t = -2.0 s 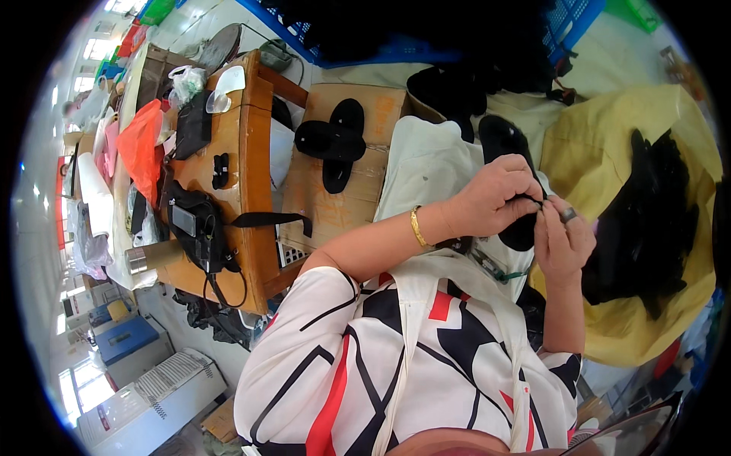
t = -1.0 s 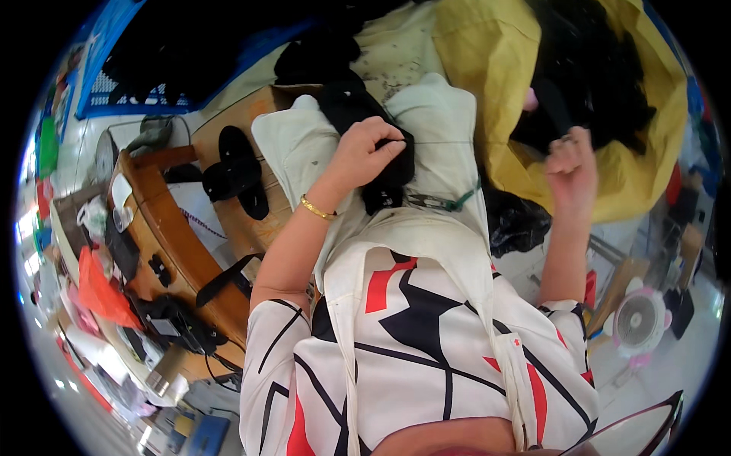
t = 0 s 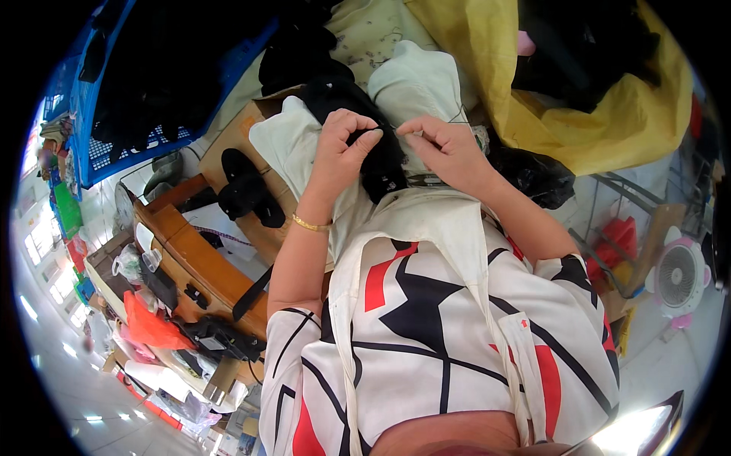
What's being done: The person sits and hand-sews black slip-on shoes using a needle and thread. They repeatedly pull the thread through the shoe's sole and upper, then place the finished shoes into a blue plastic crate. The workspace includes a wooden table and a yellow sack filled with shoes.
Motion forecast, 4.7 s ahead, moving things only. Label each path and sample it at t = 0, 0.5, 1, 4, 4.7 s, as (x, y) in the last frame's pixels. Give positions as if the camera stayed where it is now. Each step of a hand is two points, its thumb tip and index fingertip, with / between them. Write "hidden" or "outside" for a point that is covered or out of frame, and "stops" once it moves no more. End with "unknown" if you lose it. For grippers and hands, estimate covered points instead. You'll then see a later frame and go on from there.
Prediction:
black slip-on shoe: (361, 132) (359, 132) (361, 131) (366, 161) (370, 159)
sewing needle with black thread: (394, 132) (386, 132) (388, 137) hidden (407, 197)
left hand: (379, 135)/(372, 131) (378, 136)/(371, 133) (383, 143)/(373, 138) (401, 203)/(396, 197) (397, 204)/(390, 198)

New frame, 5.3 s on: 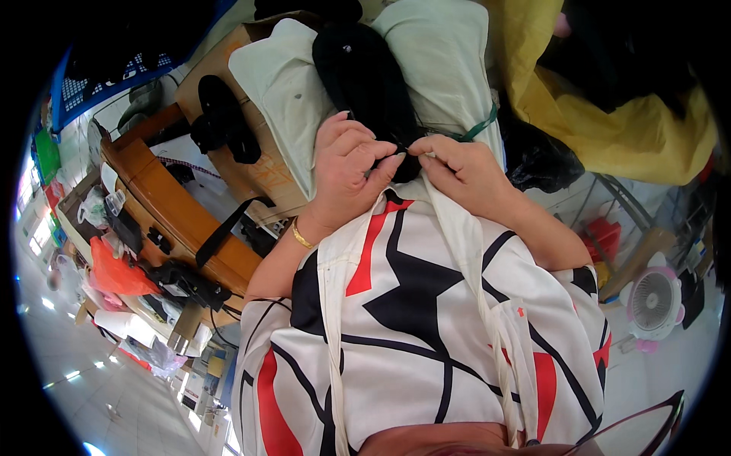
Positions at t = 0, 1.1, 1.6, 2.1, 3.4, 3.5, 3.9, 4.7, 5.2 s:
black slip-on shoe: (368, 99) (363, 98) (362, 96) (357, 101) (361, 114) stops
sewing needle with black thread: (405, 149) (411, 151) (398, 139) (382, 125) (465, 7) (436, 30) (384, 144) (396, 150) (394, 152)
left hand: (396, 159)/(392, 150) (402, 162)/(400, 156) (401, 162)/(404, 150) (387, 156)/(388, 147) (385, 166)/(383, 152) (385, 166)/(382, 152) (381, 168)/(377, 155) (386, 167)/(382, 155) (386, 167)/(386, 155)
right hand: (426, 161)/(417, 150) (430, 153)/(423, 153) (420, 150)/(412, 140) (387, 123)/(390, 121) (494, 10)/(483, 8) (448, 35)/(433, 29) (399, 139)/(391, 143) (412, 145)/(402, 150) (406, 146)/(398, 153)

